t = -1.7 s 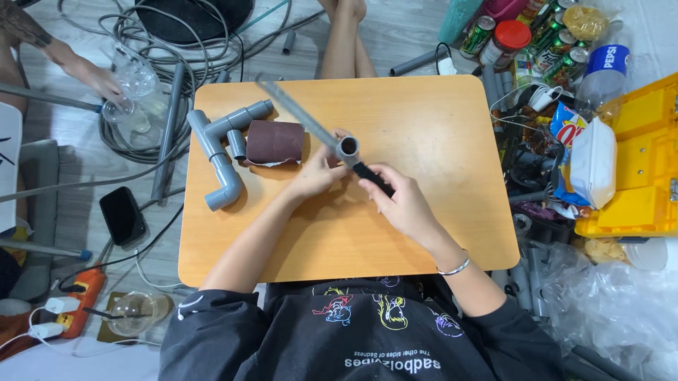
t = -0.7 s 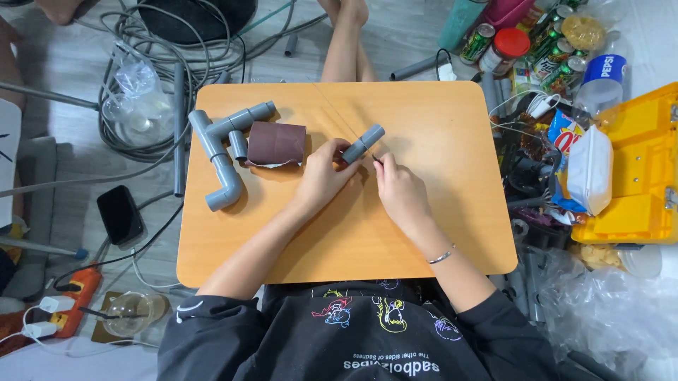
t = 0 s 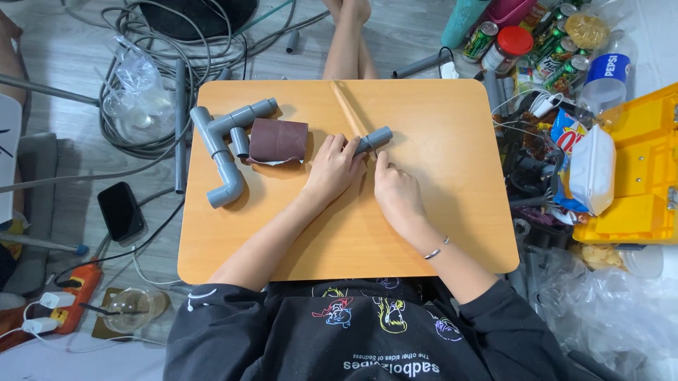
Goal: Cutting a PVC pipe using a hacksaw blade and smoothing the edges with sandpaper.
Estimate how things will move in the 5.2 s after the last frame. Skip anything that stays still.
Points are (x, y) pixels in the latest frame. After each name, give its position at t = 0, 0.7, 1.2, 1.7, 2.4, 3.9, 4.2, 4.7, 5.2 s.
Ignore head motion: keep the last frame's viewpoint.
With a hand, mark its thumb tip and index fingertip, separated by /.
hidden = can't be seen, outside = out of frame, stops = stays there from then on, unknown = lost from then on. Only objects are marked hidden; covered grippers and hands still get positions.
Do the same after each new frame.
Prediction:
hacksaw blade with black handle: (357, 122) (367, 142) (368, 153) (373, 150) (372, 146) (369, 143) (359, 125) (360, 131) (361, 124)
short gray PVC pipe: (371, 141) (361, 128) (352, 126) (350, 121) (348, 120) (363, 130) (363, 127) (364, 133) (368, 136)
maroon sandpaper: (279, 141) (279, 141) (277, 140) (264, 132) stops
left hand: (361, 151)/(355, 136) (359, 147)/(349, 133) (351, 141)/(341, 129) (346, 135)/(338, 124) (347, 135)/(336, 124) (353, 141)/(347, 129) (357, 144)/(347, 130) (359, 148)/(349, 132) (361, 149)/(351, 137)
right hand: (384, 170)/(388, 157) (393, 193)/(401, 186) (391, 194)/(398, 190) (406, 194)/(410, 188) (407, 185)/(411, 181) (393, 181)/(400, 181) (377, 168)/(385, 166) (380, 172)/(387, 167) (380, 172)/(387, 174)

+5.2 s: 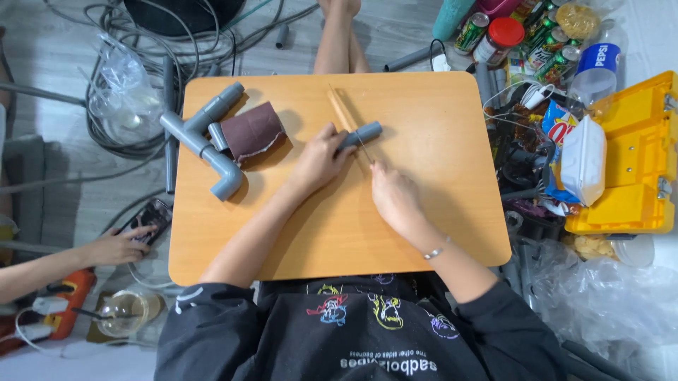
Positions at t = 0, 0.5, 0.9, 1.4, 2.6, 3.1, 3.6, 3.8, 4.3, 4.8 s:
hacksaw blade with black handle: (353, 125) (350, 128) (357, 145) (345, 133) (349, 137) (346, 133) (343, 130) (347, 128) (336, 116) (337, 119)
short gray PVC pipe: (360, 137) (360, 139) (350, 130) (345, 126) (346, 127) (344, 125) (343, 124) (354, 134) stops
left hand: (353, 150)/(343, 138) (353, 150)/(344, 137) (344, 139)/(334, 130) (341, 138)/(330, 127) (342, 138)/(332, 129) (343, 141)/(333, 130) (340, 137)/(330, 127) (348, 144)/(340, 133) stops
right hand: (373, 172)/(381, 174) (372, 170)/(378, 176) (377, 186)/(385, 189) (367, 172)/(374, 182) (373, 177)/(380, 188) (367, 172)/(376, 184) (365, 169)/(374, 183) (368, 165)/(375, 178) (361, 153)/(369, 159) (354, 156)/(368, 162)

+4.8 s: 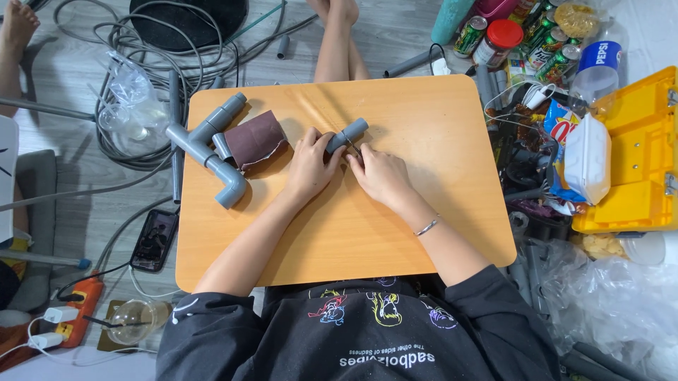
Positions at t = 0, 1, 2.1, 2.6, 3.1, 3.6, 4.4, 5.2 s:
hacksaw blade with black handle: (333, 122) (290, 116) (288, 123) (293, 125) (295, 130) (285, 111) (292, 128) (306, 134)
short gray PVC pipe: (347, 135) (319, 131) (308, 124) (313, 122) (316, 124) (324, 131) (331, 136) (312, 126)
left hand: (344, 148)/(332, 136) (313, 152)/(312, 152) (310, 142)/(306, 149) (318, 143)/(312, 153) (320, 146)/(313, 157) (320, 151)/(318, 151) (331, 157)/(327, 157) (323, 143)/(315, 153)
right hand: (351, 158)/(365, 163) (324, 157)/(326, 164) (330, 162)/(344, 158) (338, 154)/(352, 155) (341, 151)/(355, 154) (327, 155)/(338, 155) (336, 158)/(347, 168) (350, 154)/(364, 164)

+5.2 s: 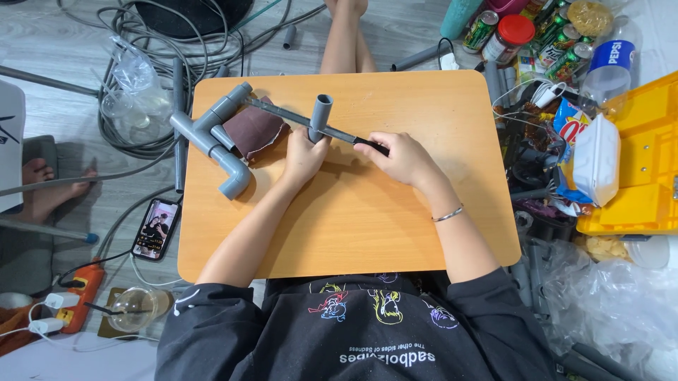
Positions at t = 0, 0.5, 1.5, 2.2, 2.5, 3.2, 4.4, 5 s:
hacksaw blade with black handle: (314, 125) (302, 118) (302, 113) (304, 116) (308, 118) (305, 118) (314, 124) (314, 128)
short gray PVC pipe: (319, 117) (309, 113) (321, 116) (325, 121) (331, 125) (327, 123) (337, 133) (325, 125)
left hand: (329, 135)/(321, 144) (316, 129)/(313, 135) (329, 138)/(325, 146) (326, 137)/(325, 145) (335, 143)/(332, 148) (329, 140)/(326, 147) (341, 148)/(333, 153) (331, 142)/(324, 152)
right hand: (358, 147)/(372, 158) (344, 147)/(357, 160) (343, 145)/(360, 161) (345, 150)/(365, 168) (343, 150)/(365, 166) (347, 151)/(367, 170) (355, 151)/(360, 168) (370, 156)/(381, 172)

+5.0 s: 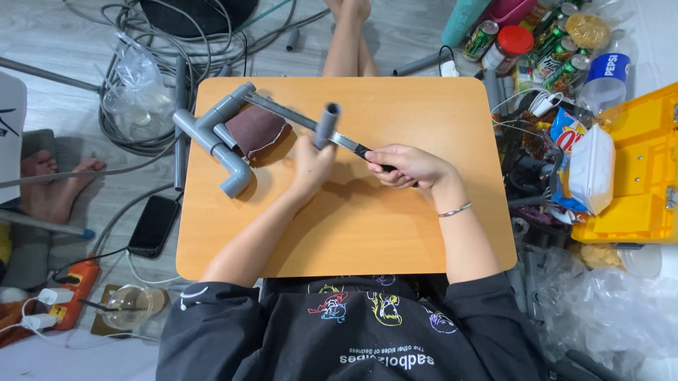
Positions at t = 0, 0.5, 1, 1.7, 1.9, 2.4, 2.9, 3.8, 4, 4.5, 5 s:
hacksaw blade with black handle: (316, 128) (324, 134) (309, 126) (302, 128) (300, 131) (296, 134) (313, 136) (307, 124) (292, 123) (300, 119) (304, 137)
short gray PVC pipe: (326, 125) (314, 122) (343, 139) (339, 141) (338, 142) (316, 138) (280, 122) (282, 110) (319, 123) (320, 117) (324, 136)
left hand: (332, 142)/(324, 152) (327, 142)/(320, 151) (345, 154)/(336, 160) (341, 155)/(336, 161) (339, 152)/(333, 158) (316, 147)/(310, 152) (293, 120)/(291, 139) (296, 120)/(290, 135) (323, 137)/(313, 148) (323, 134)/(316, 145) (336, 142)/(323, 155)
right hand: (371, 156)/(382, 172) (374, 156)/(384, 172) (360, 153)/(371, 171) (361, 158)/(373, 176) (361, 157)/(373, 176) (361, 164)/(371, 180) (365, 159)/(366, 157) (360, 146)/(359, 133) (352, 147)/(352, 135) (355, 144)/(360, 137) (362, 141)/(378, 166)

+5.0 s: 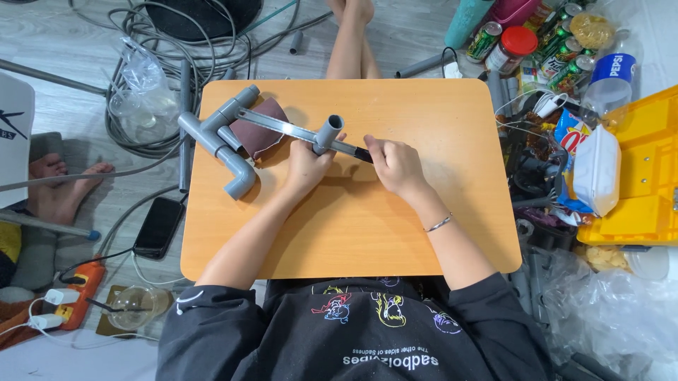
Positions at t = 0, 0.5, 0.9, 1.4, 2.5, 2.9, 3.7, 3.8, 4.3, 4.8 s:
hacksaw blade with black handle: (307, 135) (306, 129) (301, 127) (302, 126) (306, 127) (306, 132) (305, 126) (309, 132) (304, 121) (309, 138)
short gray PVC pipe: (327, 134) (324, 127) (321, 127) (322, 126) (345, 134) stops
left hand: (339, 141)/(326, 153) (332, 146)/(325, 150) (329, 142)/(320, 150) (331, 140)/(321, 150) (346, 148)/(335, 159) (346, 151)/(332, 162) (345, 155)/(335, 162) (349, 156)/(340, 162) (343, 148)/(335, 154) (351, 156)/(334, 171)
right hand: (365, 140)/(381, 165) (364, 144)/(372, 154) (352, 153)/(363, 152) (353, 153)/(363, 152) (359, 155)/(358, 155) (355, 158)/(352, 158) (357, 154)/(355, 152) (361, 155)/(357, 152) (353, 151)/(350, 148) (362, 157)/(357, 150)

